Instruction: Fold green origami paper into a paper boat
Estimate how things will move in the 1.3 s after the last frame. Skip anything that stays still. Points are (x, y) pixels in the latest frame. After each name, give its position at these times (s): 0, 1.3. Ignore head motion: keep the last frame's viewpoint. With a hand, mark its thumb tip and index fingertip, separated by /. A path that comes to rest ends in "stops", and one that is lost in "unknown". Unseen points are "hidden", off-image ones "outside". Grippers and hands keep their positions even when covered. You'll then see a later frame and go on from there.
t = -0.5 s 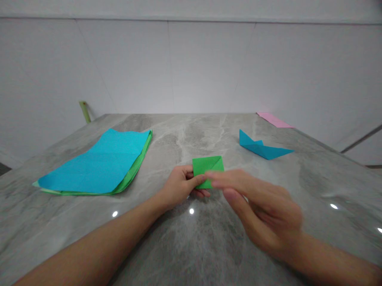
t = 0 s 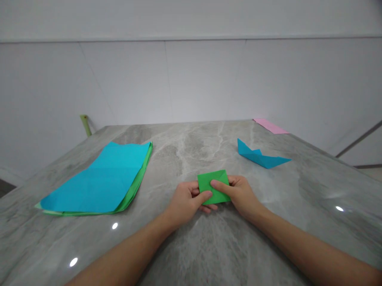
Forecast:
right hand: (210, 182)/(211, 190) (210, 176)/(210, 181)

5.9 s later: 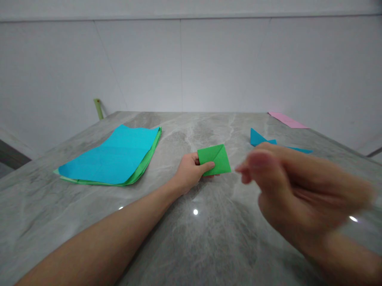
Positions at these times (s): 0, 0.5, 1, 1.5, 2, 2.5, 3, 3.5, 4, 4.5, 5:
green origami paper boat: (214, 160) (214, 153) (206, 143) (211, 158) (211, 152) (209, 155) (210, 155) (209, 155) (209, 156) (208, 157) (206, 160)
left hand: (218, 165)/(216, 164) (218, 165)/(214, 163) (208, 155)/(207, 154) (216, 166)/(213, 166) (205, 150)/(207, 150) (205, 149)/(211, 152) (205, 149)/(210, 152) (204, 149)/(210, 152) (206, 150)/(210, 151) (202, 148)/(207, 149) (204, 150)/(208, 154)
right hand: (248, 157)/(244, 177) (213, 147)/(212, 152) (209, 150)/(216, 158) (215, 149)/(216, 155) (218, 147)/(212, 148) (215, 150)/(210, 152) (216, 149)/(210, 152) (215, 150)/(210, 152) (212, 151)/(205, 153) (213, 150)/(208, 153) (211, 152)/(207, 154)

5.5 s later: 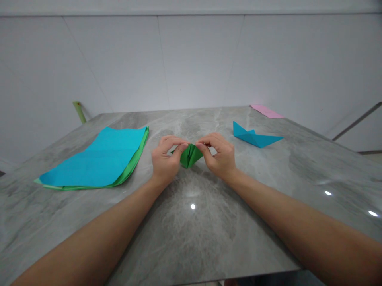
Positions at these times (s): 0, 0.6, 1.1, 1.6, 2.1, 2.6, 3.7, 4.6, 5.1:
green origami paper boat: (190, 155) (188, 145) (195, 158) (201, 162) (200, 158) (197, 158) (188, 156) (182, 149) (186, 149)
left hand: (186, 144)/(189, 146) (156, 139)/(157, 140) (167, 135)/(193, 147) (202, 165)/(204, 162) (204, 155)/(205, 158) (205, 160)/(203, 160) (189, 145)/(185, 164) (181, 141)/(180, 158) (184, 140)/(181, 160)
right hand: (199, 143)/(197, 149) (219, 131)/(219, 136) (218, 132)/(218, 135) (216, 129)/(213, 134) (198, 140)/(199, 145) (193, 144)/(193, 146) (190, 149)/(196, 165) (180, 167)/(190, 178) (183, 164)/(192, 181)

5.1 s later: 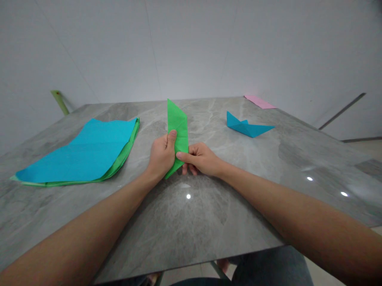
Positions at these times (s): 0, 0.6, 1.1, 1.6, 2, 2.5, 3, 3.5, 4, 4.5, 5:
green origami paper boat: (177, 139) (179, 143) (187, 147) (190, 162) (187, 165) (188, 164) (192, 167) (197, 164) (194, 161) (190, 166) (189, 165)
left hand: (176, 130)/(172, 151) (174, 134)/(173, 151) (189, 139)/(191, 155) (194, 152)/(182, 166) (192, 152)/(185, 162) (192, 147)/(184, 160) (193, 165)/(198, 154) (198, 169)/(199, 152) (196, 166)/(198, 151) (189, 164)/(196, 149) (190, 162)/(193, 149)
right hand: (174, 155)/(185, 171) (173, 157)/(187, 170) (188, 135)/(195, 151) (199, 122)/(201, 137) (190, 128)/(192, 138) (190, 129)/(194, 142) (196, 144)/(202, 131) (197, 141)/(210, 129) (198, 148)/(206, 129) (195, 148)/(205, 128) (194, 166)/(203, 133)

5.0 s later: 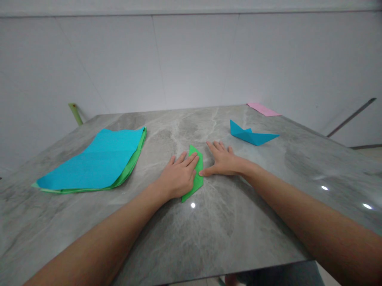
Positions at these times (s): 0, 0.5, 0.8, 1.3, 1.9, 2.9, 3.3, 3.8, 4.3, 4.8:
green origami paper boat: (195, 173) (192, 170) (192, 171) (189, 167) (189, 165) (199, 169) (197, 165) (200, 165) (189, 175) (192, 180)
left hand: (195, 171)/(198, 157) (192, 168)/(194, 156) (196, 170)/(199, 159) (192, 167)/(194, 155) (192, 168)/(193, 154) (206, 196)/(205, 170) (202, 203)/(218, 180) (203, 193)/(218, 178) (197, 162)/(194, 171) (199, 167)/(196, 177)
right hand: (199, 175)/(208, 142) (195, 174)/(206, 142) (200, 180)/(206, 143) (196, 174)/(209, 142) (187, 195)/(197, 148) (201, 161)/(218, 133) (197, 153)/(207, 142) (198, 158)/(204, 162) (191, 150)/(202, 160) (207, 133)/(207, 144)

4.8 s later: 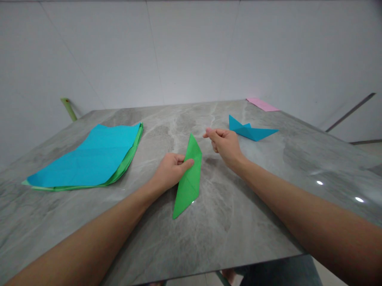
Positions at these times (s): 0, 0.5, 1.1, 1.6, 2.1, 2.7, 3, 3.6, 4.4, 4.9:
green origami paper boat: (189, 176) (185, 162) (185, 155) (182, 158) (178, 151) (176, 139) (178, 137) (195, 130) (197, 146) (197, 150)
blue origami paper boat: (251, 132) (251, 132) (251, 132) (240, 127) (196, 142) (207, 142) (202, 144) (195, 147) (187, 158) (186, 161)
left hand: (196, 163)/(193, 173) (190, 151)/(191, 137) (181, 152)/(187, 144) (181, 154)/(185, 152) (173, 146)/(174, 148) (175, 146)/(173, 137) (182, 144)/(181, 139) (182, 144)/(189, 147) (177, 144)/(188, 138) (178, 145)/(189, 141)
right hand: (204, 128)/(204, 139) (183, 160)/(181, 142) (192, 150)/(187, 145) (239, 132)/(237, 134) (200, 149)/(195, 145) (194, 147)/(187, 145) (194, 145)/(194, 144) (199, 139)/(203, 150) (196, 137)/(202, 152) (198, 134)/(198, 147)

